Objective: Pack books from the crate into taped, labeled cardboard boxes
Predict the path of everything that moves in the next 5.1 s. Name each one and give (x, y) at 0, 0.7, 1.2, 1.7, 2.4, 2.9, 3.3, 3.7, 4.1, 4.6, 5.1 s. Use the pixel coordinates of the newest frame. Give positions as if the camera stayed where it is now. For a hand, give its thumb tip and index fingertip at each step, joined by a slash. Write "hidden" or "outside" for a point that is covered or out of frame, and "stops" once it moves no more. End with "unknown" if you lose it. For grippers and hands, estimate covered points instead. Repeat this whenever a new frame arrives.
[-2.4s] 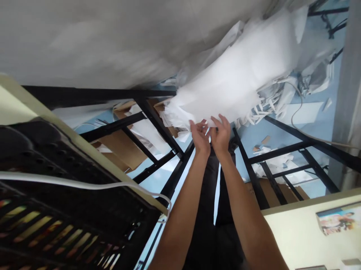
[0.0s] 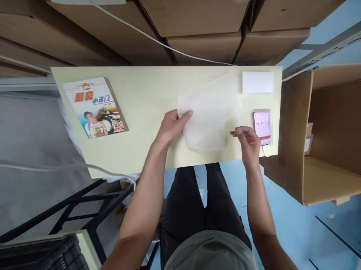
white foam wrapping sheet: (209, 114) (201, 105) (155, 100) (169, 108) (169, 114) (169, 114) (169, 114) (169, 114) (169, 114) (169, 114) (174, 114)
paperback book with orange and blue title: (96, 107) (96, 107) (96, 107) (96, 107) (96, 107) (96, 107) (80, 115) (127, 115) (167, 120) stops
left hand: (193, 113)/(189, 116) (201, 135)/(189, 123) (132, 122)/(138, 125) (159, 131)/(162, 137) (132, 139)/(122, 132) (76, 142)/(80, 137) (55, 124)/(62, 125) (85, 131)/(109, 130) (150, 130)/(153, 129) (143, 128)/(134, 123) (133, 125)/(131, 125)
right hand: (237, 128)/(235, 131) (206, 126)/(209, 131) (212, 123)/(213, 120) (221, 130)/(229, 121) (177, 134)/(178, 113) (127, 135)/(119, 116) (98, 129)/(105, 115) (136, 130)/(152, 123) (172, 125)/(181, 126) (178, 125)/(184, 124) (179, 125)/(183, 127)

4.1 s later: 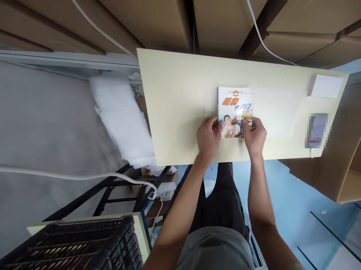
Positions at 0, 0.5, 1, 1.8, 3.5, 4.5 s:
white foam wrapping sheet: (259, 114) (259, 114) (263, 109) (265, 109) (299, 107) (286, 106)
paperback book with orange and blue title: (235, 113) (234, 111) (235, 111) (235, 112) (280, 110) (278, 110)
left hand: (222, 121)/(222, 120) (213, 118)/(205, 112) (210, 115)/(208, 114) (227, 117)/(219, 116) (294, 76)/(275, 89) (292, 99)/(290, 99)
right hand: (244, 118)/(245, 120) (246, 118)/(246, 118) (245, 119)/(246, 121) (246, 121)/(246, 116) (271, 137)/(265, 134) (286, 131)/(281, 132)

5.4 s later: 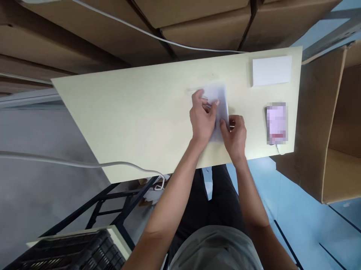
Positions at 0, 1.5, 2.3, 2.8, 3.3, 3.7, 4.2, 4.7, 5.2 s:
white foam wrapping sheet: (213, 111) (70, 106) (77, 120) stops
paperback book with orange and blue title: (214, 113) (72, 108) (77, 120) stops
left hand: (216, 100)/(209, 93) (56, 113)/(70, 106) unknown
right hand: (222, 120)/(225, 122) (100, 127)/(104, 107) unknown

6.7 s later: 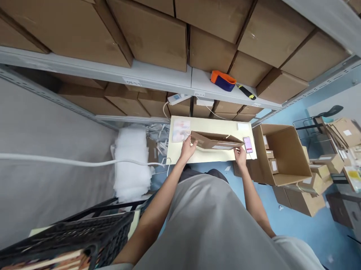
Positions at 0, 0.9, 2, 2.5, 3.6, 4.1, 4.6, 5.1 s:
small cardboard box with white label: (217, 141) (221, 132) (223, 134) (222, 133) (223, 136) (221, 136) (220, 134) (218, 132)
left hand: (198, 141)/(196, 137) (205, 135)/(205, 132) (210, 141)/(206, 126) (209, 136)/(208, 135) (217, 139)/(217, 137) (208, 140)/(207, 138) (205, 136)/(204, 135) (205, 134)/(203, 134)
right hand: (235, 148)/(234, 147) (233, 135)/(231, 136) (230, 140)/(230, 137) (230, 138)/(229, 136) (233, 140)/(234, 140) (228, 141)/(229, 139) (226, 140)/(226, 136) (225, 142)/(227, 137)

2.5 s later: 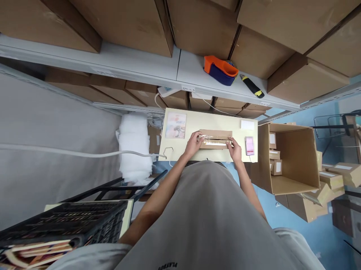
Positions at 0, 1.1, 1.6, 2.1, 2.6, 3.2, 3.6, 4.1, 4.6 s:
small cardboard box with white label: (215, 140) (216, 142) (214, 142) (213, 139) (210, 138) (211, 149) stops
orange and blue tape dispenser: (221, 70) (221, 70) (221, 70) (221, 70) (221, 70) (221, 70) (220, 67) (213, 110) (218, 134)
left hand: (203, 138)/(203, 136) (212, 142)/(213, 139) (202, 141)/(202, 138) (200, 136)/(199, 134) (199, 134)/(199, 132) (205, 115)/(207, 113) (209, 109)/(211, 107) (208, 130)/(206, 126) (210, 145)/(207, 140)
right hand: (228, 142)/(227, 138) (231, 144)/(233, 143) (225, 144)/(227, 140) (223, 141)/(225, 136) (221, 144)/(225, 137) (224, 92)/(228, 80) (224, 79)/(224, 70) (212, 122)/(212, 116) (212, 145)/(209, 138)

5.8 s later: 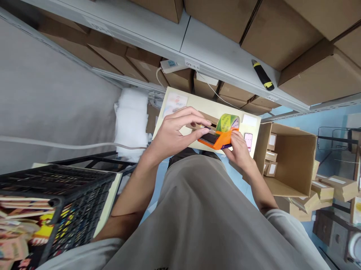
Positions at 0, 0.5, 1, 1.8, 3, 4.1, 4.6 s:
small cardboard box with white label: (206, 122) (206, 122) (206, 122) (206, 122) (209, 122) (249, 125) (247, 129)
orange and blue tape dispenser: (221, 133) (218, 134) (219, 138) (216, 128) (217, 130) (243, 133) (234, 131)
left hand: (211, 129)/(210, 126) (204, 133)/(203, 134) (186, 119)/(185, 120) (192, 118)/(190, 120) (203, 137)/(208, 115) (211, 135)/(205, 114) (209, 139)/(204, 117)
right hand: (220, 145)/(218, 142) (217, 146)/(216, 142) (220, 146)/(226, 148) (212, 129)/(219, 134) (211, 134)/(219, 135) (239, 136)/(245, 138) (232, 135)/(233, 133)

